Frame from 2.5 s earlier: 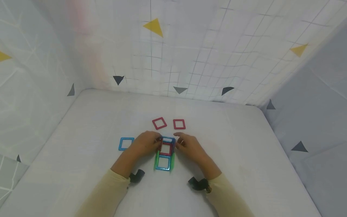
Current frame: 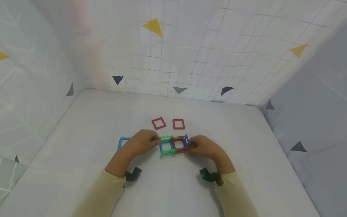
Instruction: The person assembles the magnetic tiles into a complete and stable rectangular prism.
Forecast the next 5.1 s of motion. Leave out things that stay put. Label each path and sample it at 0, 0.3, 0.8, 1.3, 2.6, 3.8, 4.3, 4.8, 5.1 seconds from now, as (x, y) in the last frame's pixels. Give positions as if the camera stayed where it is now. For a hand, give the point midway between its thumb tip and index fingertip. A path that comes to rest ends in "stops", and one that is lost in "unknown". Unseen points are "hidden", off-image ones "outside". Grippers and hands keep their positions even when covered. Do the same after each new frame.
blue square magnetic tile: (125, 143) (125, 143) (128, 142) (132, 140) (137, 138) (153, 141) (157, 142) stops
left hand: (163, 142) (164, 141) (153, 140) (137, 142) (143, 141) (159, 139) (162, 140) stops

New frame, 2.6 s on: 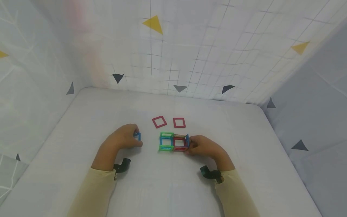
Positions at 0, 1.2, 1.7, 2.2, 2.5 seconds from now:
blue square magnetic tile: (137, 137) (153, 139) (157, 141) stops
left hand: (143, 139) (160, 138) (163, 139) stops

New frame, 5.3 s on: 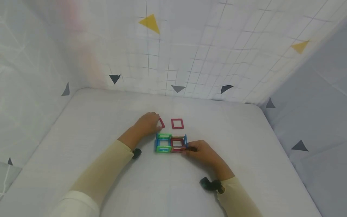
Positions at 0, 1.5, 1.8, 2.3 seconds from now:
red square magnetic tile: (159, 124) (165, 137) (165, 140) (165, 140)
left hand: (163, 126) (171, 140) (171, 142) (173, 140)

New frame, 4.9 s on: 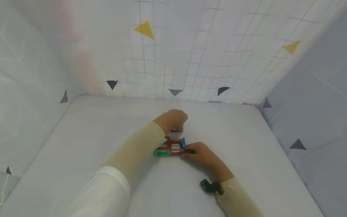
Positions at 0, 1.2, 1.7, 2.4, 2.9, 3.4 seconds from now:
red square magnetic tile: (176, 129) (178, 131) (179, 131) (181, 127) (180, 135) (181, 144)
left hand: (184, 127) (183, 129) (184, 132) (184, 131) (182, 138) (184, 146)

